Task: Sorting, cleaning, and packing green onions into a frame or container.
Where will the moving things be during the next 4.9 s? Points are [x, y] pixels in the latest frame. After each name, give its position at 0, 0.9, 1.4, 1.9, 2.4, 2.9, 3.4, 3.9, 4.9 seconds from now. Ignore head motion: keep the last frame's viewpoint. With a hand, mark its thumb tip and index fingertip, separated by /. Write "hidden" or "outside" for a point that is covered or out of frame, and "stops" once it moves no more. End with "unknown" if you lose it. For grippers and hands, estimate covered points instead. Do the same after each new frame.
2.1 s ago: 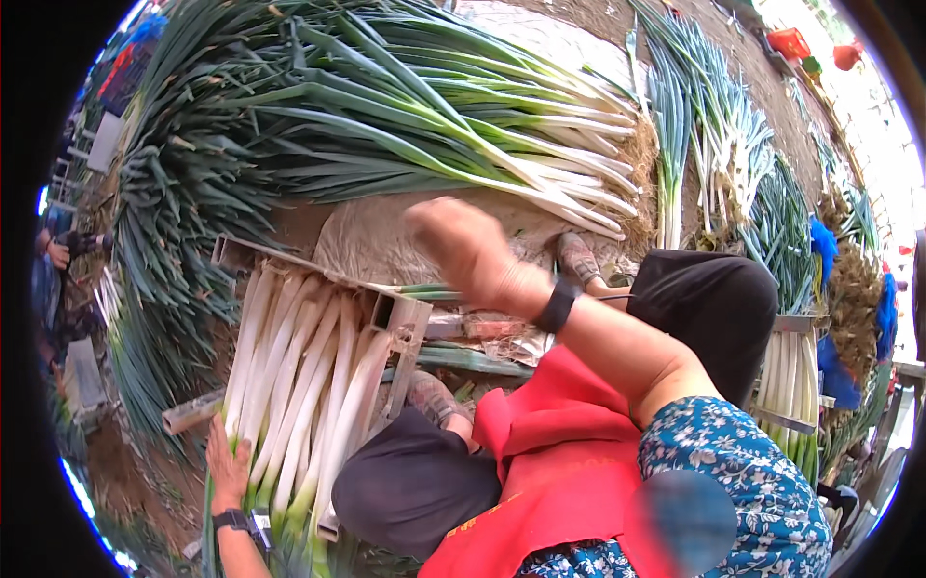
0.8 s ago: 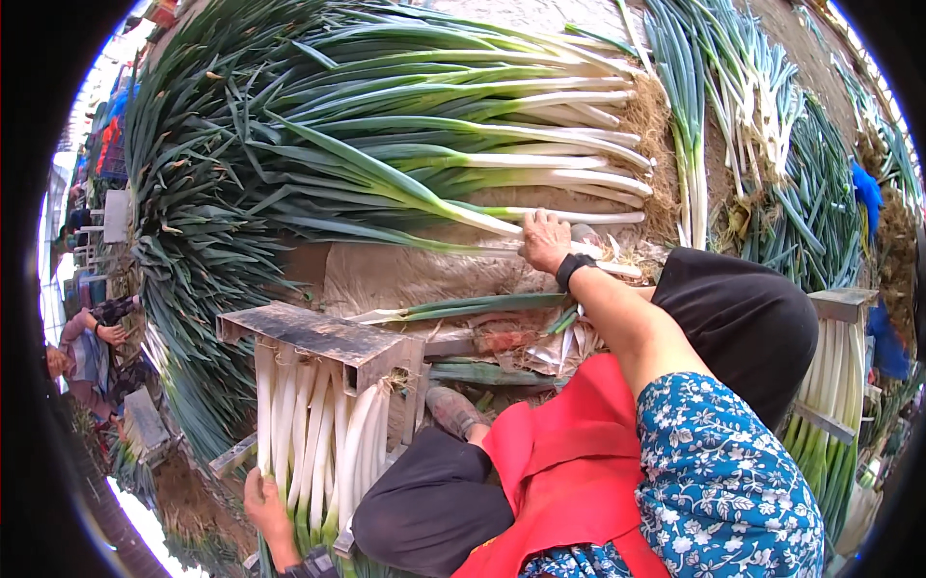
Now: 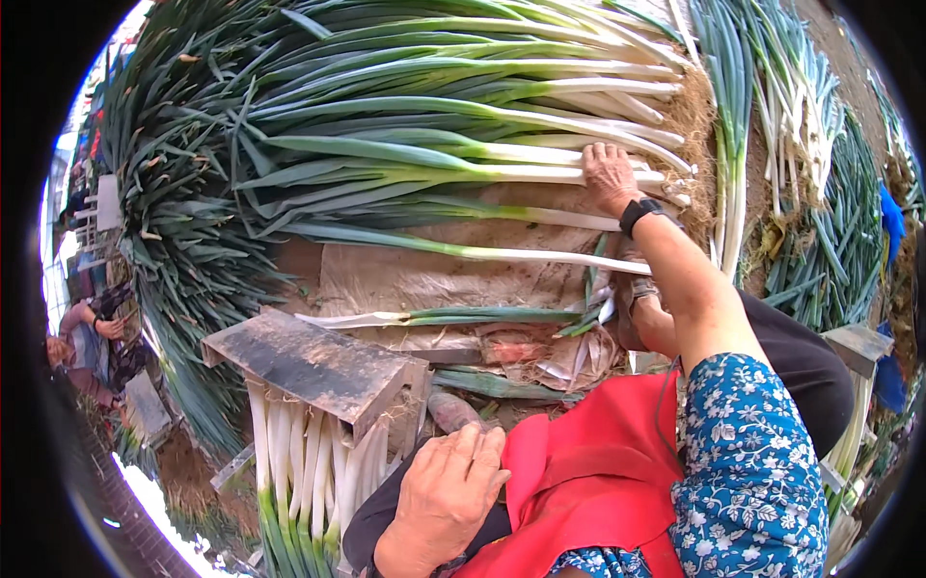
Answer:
bunch of thick green onions: [485, 162] [776, 118] outside hidden [861, 445] [838, 441] [810, 447] [805, 455] [808, 455]

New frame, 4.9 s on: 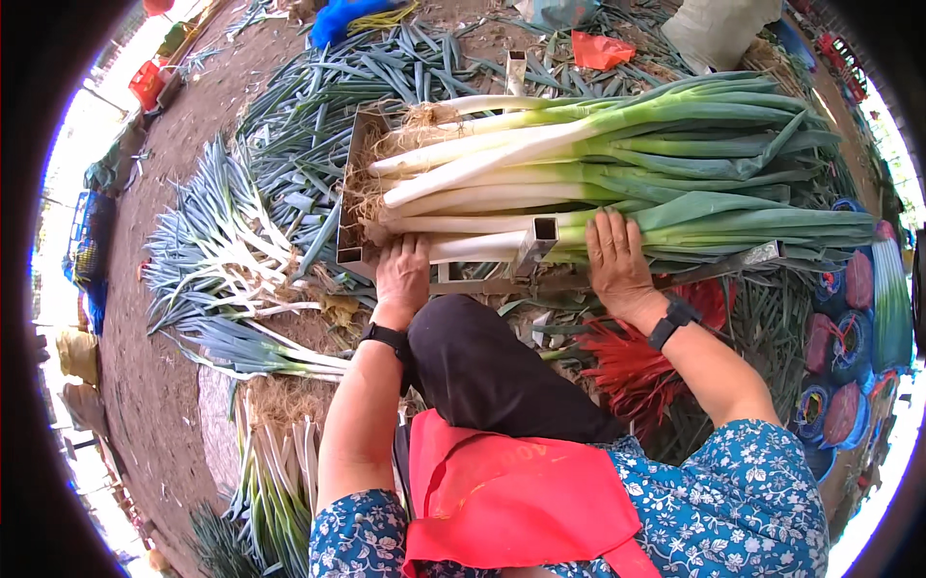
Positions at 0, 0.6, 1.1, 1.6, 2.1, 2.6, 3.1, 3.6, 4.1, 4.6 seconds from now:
bunch of thick green onions: [579, 236] [578, 222] [509, 242] hidden hidden hidden hidden hidden hidden hidden
thick green onion: [586, 129] [586, 124] [547, 199] [577, 222] stops
thick green onion: [579, 104] [579, 104] [579, 104] [579, 104] [536, 106] [477, 109] [559, 167] [592, 194] [588, 201] [588, 201]
left hand: [417, 263]/[422, 236] [416, 256]/[420, 244] [414, 270]/[420, 236] [448, 251]/[440, 204] [459, 252]/[452, 215] [453, 252]/[442, 217] [434, 231]/[411, 191] [469, 250]/[443, 191] [470, 245]/[449, 208] [477, 244]/[452, 205]
right hand: [598, 258]/[594, 221] [592, 160]/[582, 115] [576, 209]/[563, 177] [584, 239]/[567, 215] [502, 105]/[488, 92] [426, 146]/[410, 131] [485, 191]/[490, 172] [586, 196]/[571, 183] [569, 173]/[559, 156] [558, 167]/[566, 157]

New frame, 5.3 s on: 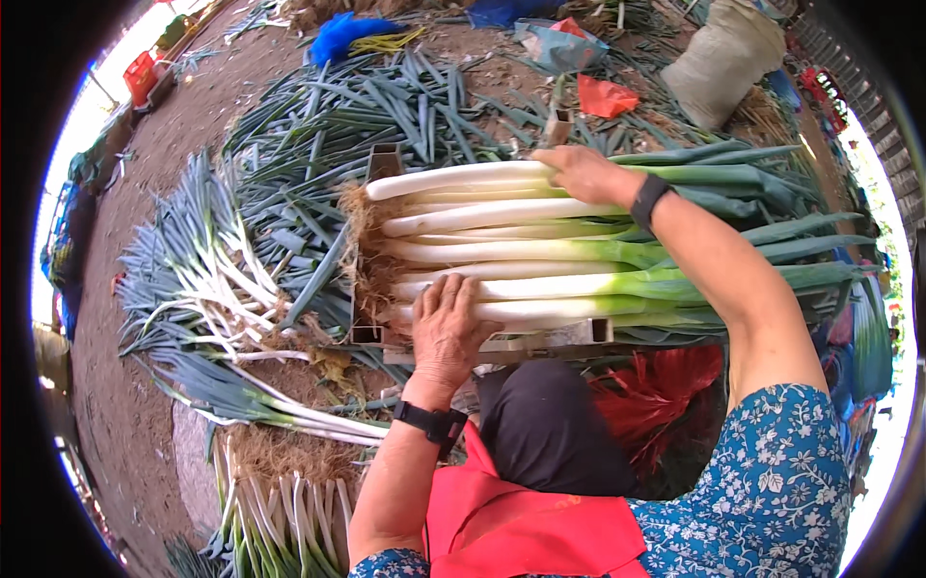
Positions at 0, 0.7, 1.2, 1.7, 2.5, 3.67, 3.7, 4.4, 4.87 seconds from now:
thick green onion: [564, 171] [534, 182] [556, 169] [556, 169] [556, 169] hidden hidden hidden hidden
long green onion: [282, 410] [282, 410] [282, 410] [289, 409] [262, 476] outside outside outside outside
left hand: [497, 325]/[473, 279] [497, 319]/[474, 274] [415, 420]/[399, 400] [385, 417]/[377, 428] [349, 502]/[359, 500] unknown
right hand: [547, 178]/[531, 155] [548, 192]/[555, 195] [567, 161]/[570, 152] [534, 218]/[529, 186] [473, 318]/[439, 291] outside outside outside outside

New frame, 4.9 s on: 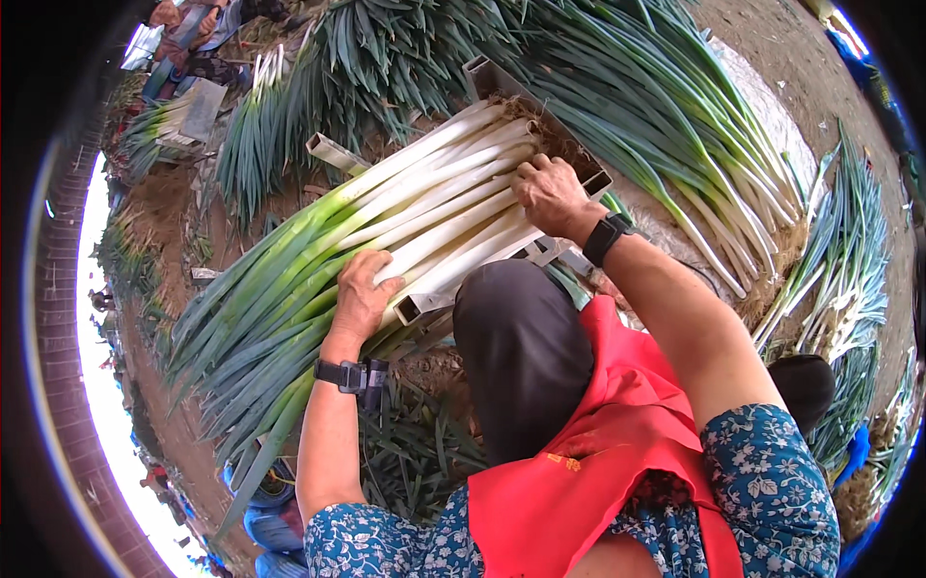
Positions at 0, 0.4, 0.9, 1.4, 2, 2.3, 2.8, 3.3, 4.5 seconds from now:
slender green onion: hidden [485, 110] [649, 230] [627, 252] hidden hidden hidden hidden hidden
pair of green onions: hidden hidden hidden hidden [619, 241] [650, 223] [631, 210] [368, 278] [371, 265]
left hand: [393, 280]/[387, 262] [395, 276]/[394, 251] [362, 281]/[367, 261] [346, 292]/[350, 272] [351, 295]/[354, 277] [369, 278]/[374, 260] [300, 307]/[269, 280] [345, 322]/[318, 286] [357, 314]/[326, 266]
right hand: [528, 200]/[526, 194] [528, 146]/[529, 150] [687, 287]/[677, 292] [667, 304]/[669, 299] [653, 302]/[657, 294] [675, 285]/[673, 279] [667, 350]/[660, 270] [480, 233]/[441, 210] [463, 220]/[453, 188]

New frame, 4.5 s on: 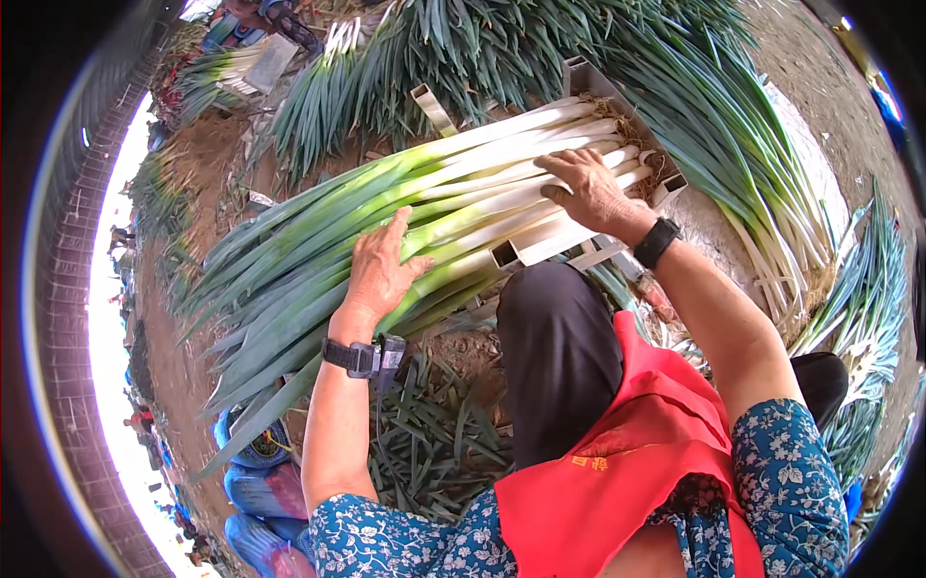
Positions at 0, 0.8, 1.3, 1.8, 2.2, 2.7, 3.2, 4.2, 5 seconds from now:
pair of green onions: [449, 220] [457, 207] [455, 196] [455, 196] [455, 196] [455, 196] hidden hidden hidden
small bunch of green onions: hidden hidden [768, 202] [750, 199] [733, 227] [761, 232] [416, 152] [476, 182] [432, 191]
left hand: [428, 262]/[406, 209] [452, 226]/[450, 201] [426, 220]/[425, 211] [411, 225]/[411, 212] [413, 236]/[413, 221] [469, 213]/[463, 205] [456, 236]/[446, 209] [428, 230]/[428, 207] [458, 236]/[455, 223]
right hand: [547, 194]/[541, 164] [551, 188]/[548, 181] [659, 279]/[655, 260] [761, 255]/[777, 234] [720, 285]/[725, 276] [751, 333]/[749, 314] [535, 179]/[497, 120] [538, 177]/[534, 162] [538, 177]/[531, 155]

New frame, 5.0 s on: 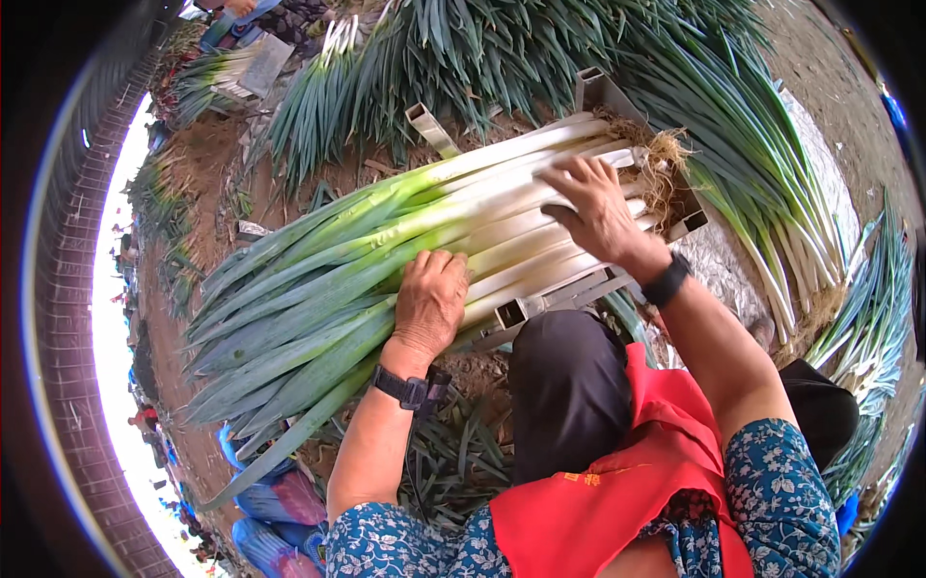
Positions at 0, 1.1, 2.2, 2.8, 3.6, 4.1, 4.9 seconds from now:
bunch of green onions: [731, 246] [747, 234] [722, 287] [803, 387] [446, 245] [430, 250] [441, 235]
left hand: [470, 273]/[466, 258] [430, 236]/[417, 187] [516, 215]/[501, 174] [816, 372]/[817, 366] [423, 341]/[433, 310] [361, 278]/[347, 239] [370, 188]/[359, 178]
right hand: [557, 207]/[550, 182] [751, 266]/[763, 254] [735, 338]/[732, 328] [770, 554]/[778, 488] [541, 252]/[533, 184] [537, 207]/[533, 175] [506, 122]/[513, 125]

